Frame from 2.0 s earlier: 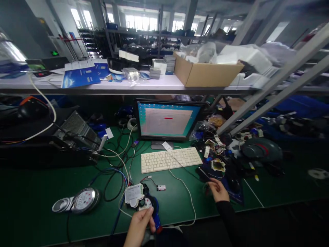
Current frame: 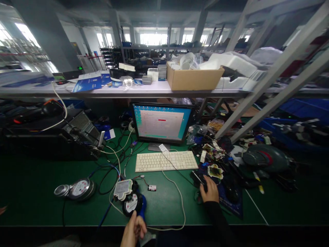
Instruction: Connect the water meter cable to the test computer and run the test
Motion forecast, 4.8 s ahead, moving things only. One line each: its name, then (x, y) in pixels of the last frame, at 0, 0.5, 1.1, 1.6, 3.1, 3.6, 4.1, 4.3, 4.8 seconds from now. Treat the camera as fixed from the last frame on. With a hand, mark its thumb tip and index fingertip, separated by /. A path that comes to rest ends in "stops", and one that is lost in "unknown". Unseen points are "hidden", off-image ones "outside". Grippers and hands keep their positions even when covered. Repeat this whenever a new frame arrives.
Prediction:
thin black mouse cable: (174, 167) (174, 167) (172, 164) (165, 163) (158, 165) (162, 167) (163, 168) (165, 169) (167, 173)
right hand: (201, 183)/(202, 176) (181, 177)/(178, 172) (128, 165)/(128, 161) (125, 151)/(127, 156) (95, 155)/(95, 155) (94, 153)/(94, 155) (93, 150)/(92, 152) (92, 151)/(93, 153) (173, 178)/(174, 173)

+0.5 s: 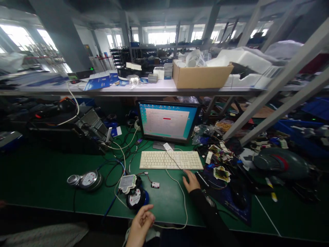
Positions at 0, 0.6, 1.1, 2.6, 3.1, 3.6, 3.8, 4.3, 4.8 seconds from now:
thin black mouse cable: (177, 165) (176, 163) (169, 161) (162, 163) (165, 166) (166, 166) (169, 167) (170, 171) (170, 171)
right hand: (184, 176)/(182, 171) (133, 161)/(133, 158) (130, 147)/(132, 153) (103, 150)/(103, 149) (102, 148)/(102, 150) (101, 145)/(101, 147) (100, 146)/(101, 148) (176, 176)/(178, 171) (228, 191)/(235, 185)

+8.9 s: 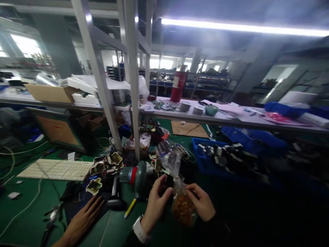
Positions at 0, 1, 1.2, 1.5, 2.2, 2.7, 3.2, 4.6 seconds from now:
clear plastic bag with orange-brown contents: (180, 192) (185, 216) (174, 202) (165, 204) (161, 221) (163, 225) (165, 224) (166, 217)
left hand: (171, 188)/(167, 177) (181, 202)/(179, 199) (183, 205)/(175, 200) (171, 204)/(168, 195) (137, 213)/(143, 201) (170, 230)/(170, 221) (166, 221)/(164, 208) (173, 225)/(168, 212)
right hand: (185, 189)/(185, 192) (186, 198)/(184, 201) (184, 206)/(180, 209) (178, 202)/(174, 203) (173, 222)/(171, 225) (172, 226)/(171, 227) (175, 229)/(174, 233) unknown

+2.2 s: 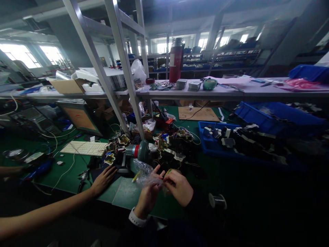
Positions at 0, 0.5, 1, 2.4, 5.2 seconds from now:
clear plastic bag with orange-brown contents: (154, 180) (156, 184) (158, 183) (161, 180) (176, 174)
left hand: (135, 173)/(141, 166) (159, 184)/(161, 181) (158, 180)/(159, 173) (164, 184)/(163, 178) (173, 182)/(172, 173)
right hand: (165, 183)/(163, 184) (165, 186)/(164, 187) (166, 188)/(165, 190) unknown

